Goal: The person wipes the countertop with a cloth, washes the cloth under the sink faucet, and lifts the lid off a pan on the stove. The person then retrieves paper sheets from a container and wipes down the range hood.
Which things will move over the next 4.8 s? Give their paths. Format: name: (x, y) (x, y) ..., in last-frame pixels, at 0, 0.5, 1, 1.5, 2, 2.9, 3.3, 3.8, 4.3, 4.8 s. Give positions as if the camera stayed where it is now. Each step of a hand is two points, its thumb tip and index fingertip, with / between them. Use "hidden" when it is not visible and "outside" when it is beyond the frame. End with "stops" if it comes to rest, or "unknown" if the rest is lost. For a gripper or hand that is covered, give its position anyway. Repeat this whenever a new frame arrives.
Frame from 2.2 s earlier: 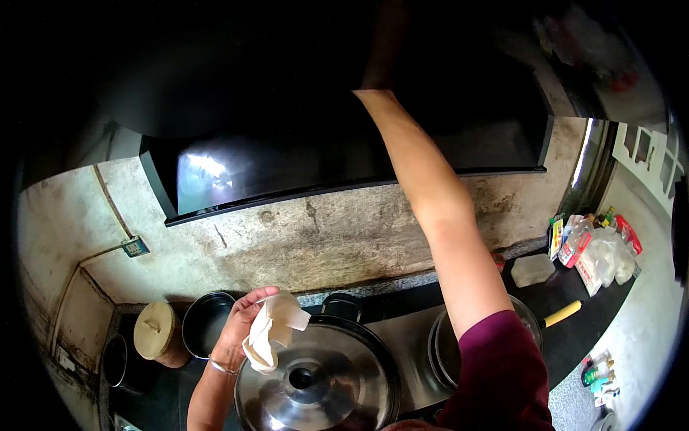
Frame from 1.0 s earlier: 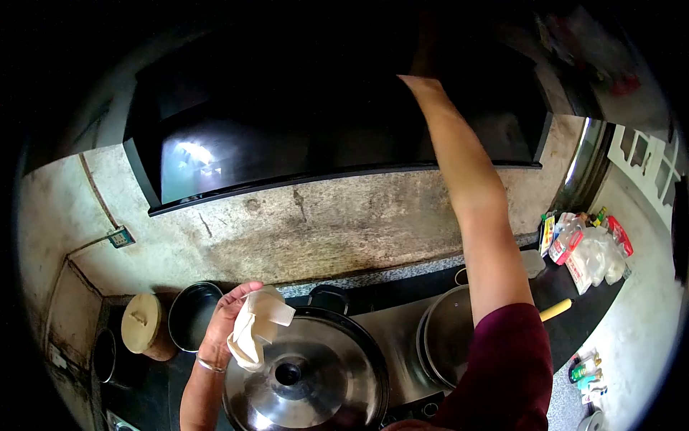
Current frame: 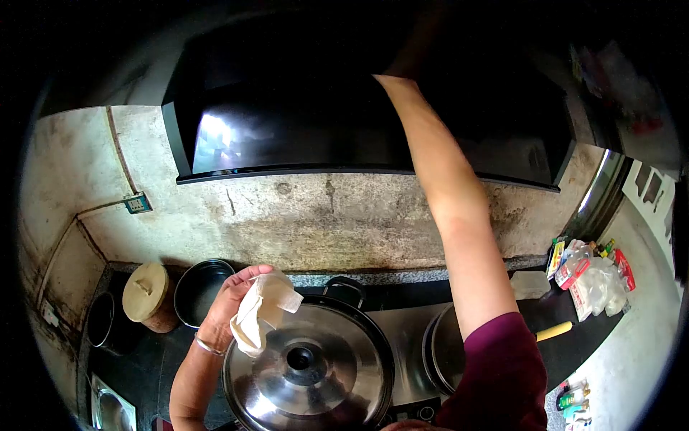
white paper sheets: (262, 310) (263, 313) (279, 321) (272, 331) (261, 331) (310, 374) (326, 386) (333, 364) (321, 318) (323, 310)
small stained crumpled paper wad: hidden hidden hidden (317, 81) (335, 158) (298, 318) (338, 309) (485, 131) hidden hidden
left hand: (261, 282)/(270, 268) (261, 285)/(271, 272) (277, 293)/(288, 280) (269, 301)/(280, 289) (257, 291)/(273, 280) (310, 328)/(325, 322) (332, 353)/(334, 303) (341, 333)/(360, 307) (324, 292)/(341, 276) (326, 287)/(342, 271)
right hand: (372, 30)/(396, 8) (317, 51)/(325, 26) (332, 62)/(334, 45) (328, 86)/(318, 79) (355, 163)/(343, 135) (318, 329)/(301, 317) (348, 324)/(339, 295) (488, 134)/(490, 130) (429, 95)/(442, 75) (459, 64)/(468, 51)

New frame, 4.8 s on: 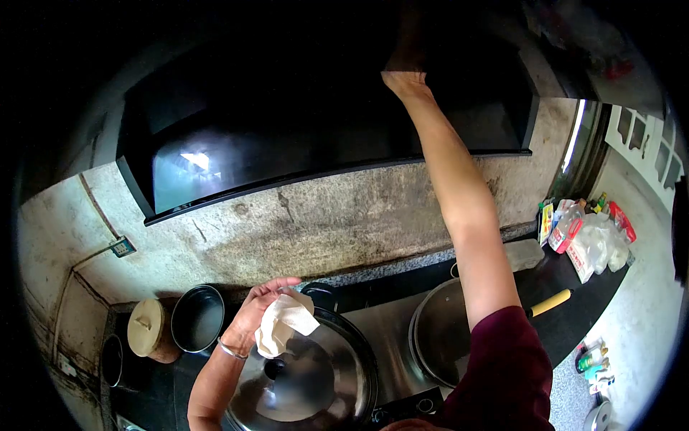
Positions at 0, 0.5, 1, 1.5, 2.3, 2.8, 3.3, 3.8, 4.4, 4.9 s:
white paper sheets: (284, 322) (281, 322) (280, 329) (273, 335) (269, 333) (271, 335) (268, 332) (269, 335) (255, 347) outside
left hand: (283, 299)/(297, 282) (281, 299)/(294, 283) (281, 307)/(294, 292) (274, 309)/(289, 295) (268, 310)/(281, 297) (270, 312)/(282, 297) (266, 309)/(280, 296) (270, 311)/(282, 299) (252, 323)/(264, 304) (199, 400)/(207, 383)
right hand: (384, 44)/(392, 28) (401, 34)/(408, 20) (416, 64)/(421, 52) (411, 67)/(408, 50) (270, 59)/(270, 40) (259, 93)/(249, 85) (249, 96)/(254, 94) (279, 91)/(285, 85) (421, 88)/(425, 73) (343, 255)/(333, 244)

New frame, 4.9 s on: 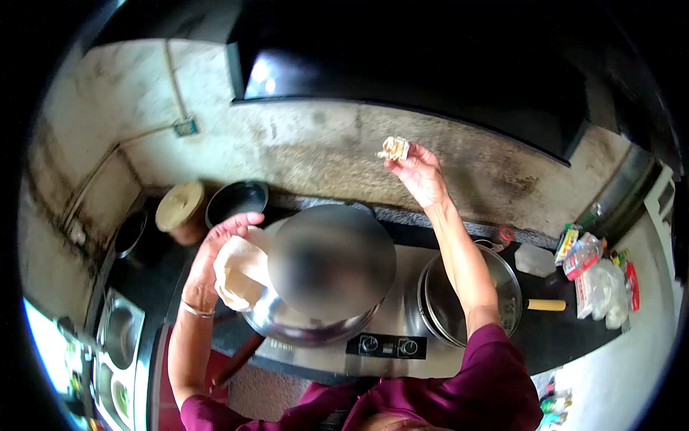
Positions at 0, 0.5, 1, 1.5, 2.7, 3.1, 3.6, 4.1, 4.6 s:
white paper sheets: (241, 272) (225, 418) outside outside outside outside (251, 409) (224, 342) (260, 255)
small stained crumpled paper wad: (394, 149) (264, 278) outside hidden hidden hidden hidden hidden hidden
left hand: (243, 229)/(257, 219) (205, 414)/(208, 388) outside outside outside outside (219, 397)/(231, 383) (206, 347)/(212, 303) (238, 237)/(249, 213)
right hand: (407, 157)/(402, 146) (268, 286)/(259, 275) outside unknown

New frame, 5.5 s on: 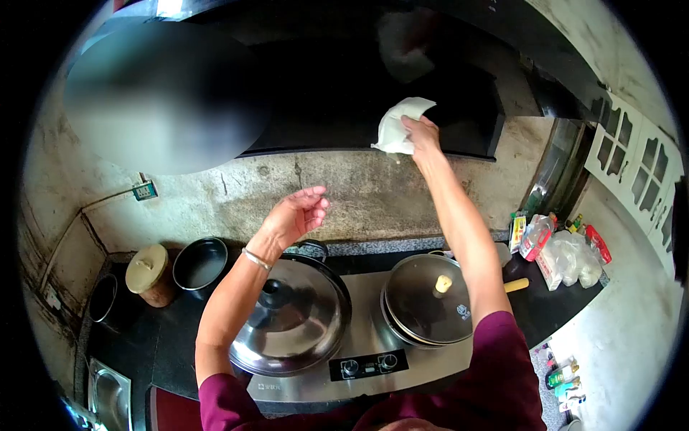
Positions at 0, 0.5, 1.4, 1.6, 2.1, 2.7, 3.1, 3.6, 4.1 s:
white paper sheets: (401, 125) (310, 96) (301, 91) (304, 90) (355, 90) (406, 94) (407, 96) (402, 94) (361, 89)
left hand: (315, 195)/(323, 190) (269, 210)/(279, 205) (278, 208)/(286, 203) (281, 209)/(289, 205) (280, 218)/(289, 214) (294, 214)/(302, 210) stops
right hand: (401, 117)/(403, 113) (331, 78)/(336, 71) (324, 70)/(320, 65) (333, 68)/(332, 59) (379, 73)/(378, 63) (436, 93)/(436, 79) (435, 90)/(432, 75) (429, 87)/(427, 75) (390, 80)/(386, 63)

